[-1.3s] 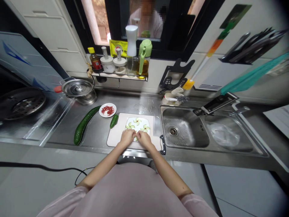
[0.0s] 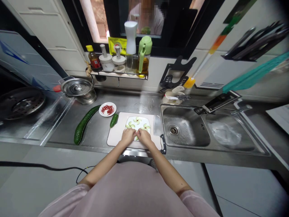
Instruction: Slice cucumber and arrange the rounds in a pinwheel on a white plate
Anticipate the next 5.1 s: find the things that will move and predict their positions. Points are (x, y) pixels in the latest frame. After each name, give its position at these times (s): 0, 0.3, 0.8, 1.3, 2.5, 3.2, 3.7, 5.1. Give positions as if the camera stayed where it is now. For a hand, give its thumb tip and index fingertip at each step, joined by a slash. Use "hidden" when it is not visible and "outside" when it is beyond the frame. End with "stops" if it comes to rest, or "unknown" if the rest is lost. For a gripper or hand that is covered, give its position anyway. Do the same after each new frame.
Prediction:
left hand: (135, 133)/(135, 134) (135, 133)/(135, 134) (131, 129)/(132, 129) (124, 122)/(125, 122) (108, 113)/(108, 112) (105, 110)/(105, 110) unknown
right hand: (138, 133)/(138, 134) (138, 133)/(138, 134) (145, 127)/(145, 128) (156, 127)/(156, 128) (158, 127)/(158, 128) (157, 128)/(158, 129) (156, 129)/(156, 129) (135, 125)/(134, 126)

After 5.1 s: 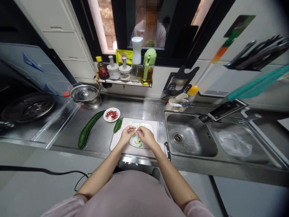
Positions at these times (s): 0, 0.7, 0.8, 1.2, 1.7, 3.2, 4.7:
left hand: (137, 131)/(135, 129) (129, 129)/(129, 127) (129, 130)/(130, 128) (131, 130)/(132, 129) (132, 131)/(133, 130) (126, 128)/(126, 127) (127, 146)/(125, 141)
right hand: (138, 132)/(137, 133) (136, 131)/(136, 131) (136, 131)/(135, 132) (135, 131)/(135, 132) (135, 131)/(135, 132) (147, 126)/(146, 127) (155, 148)/(157, 147)

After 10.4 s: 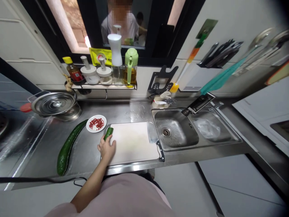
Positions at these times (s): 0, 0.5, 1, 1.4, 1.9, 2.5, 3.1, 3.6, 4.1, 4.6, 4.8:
empty white square plate: hidden hidden outside (227, 181) (175, 142) (141, 115) (135, 114) stops
left hand: (114, 140)/(111, 135) (114, 141)/(111, 137) (113, 142)/(109, 137) (114, 142)/(107, 136) (115, 149)/(110, 143) (109, 154)/(106, 150) (109, 155)/(106, 151) (108, 155)/(106, 151) (108, 155)/(106, 152) (108, 156)/(107, 152) (110, 155)/(109, 151)

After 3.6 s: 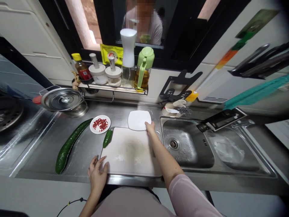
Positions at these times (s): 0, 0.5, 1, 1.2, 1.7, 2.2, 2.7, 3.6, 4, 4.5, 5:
short cucumber piece: (108, 138) (108, 138) (108, 138) (108, 138) (108, 138) (110, 135) (109, 135) (123, 147) (128, 149) stops
black-handled kitchen knife: (159, 154) (159, 154) (159, 154) (159, 154) (159, 154) (160, 152) (160, 151) (164, 156) (159, 151) (142, 151) (139, 150)
left hand: (106, 162)/(104, 157) (105, 163)/(104, 158) (106, 164)/(106, 158) (107, 163)/(108, 158) (116, 157)/(115, 151) (116, 141)/(111, 134) (112, 139)/(106, 133) (122, 145)/(123, 140) (132, 153)/(129, 146) (130, 156)/(129, 149) (128, 154)/(132, 147)
right hand: (145, 123)/(148, 121) (145, 124)/(148, 122) (144, 122)/(148, 122) (144, 123)/(148, 122) (153, 133)/(153, 133) (163, 158)/(164, 155) (162, 159)/(164, 154) (164, 161)/(166, 158) (159, 156)/(158, 154) (146, 159)/(146, 157) (146, 159)/(144, 157)

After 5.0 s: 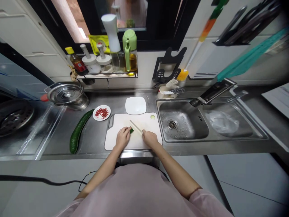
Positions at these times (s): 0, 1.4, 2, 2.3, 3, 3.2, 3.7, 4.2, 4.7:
right hand: (144, 134)/(144, 134) (139, 136)/(139, 136) (143, 141)/(141, 140) (141, 138)/(139, 138) (139, 137)/(138, 137) (139, 137)/(138, 136) (139, 135)/(139, 135) (147, 135)/(146, 127) (146, 136)/(144, 127)

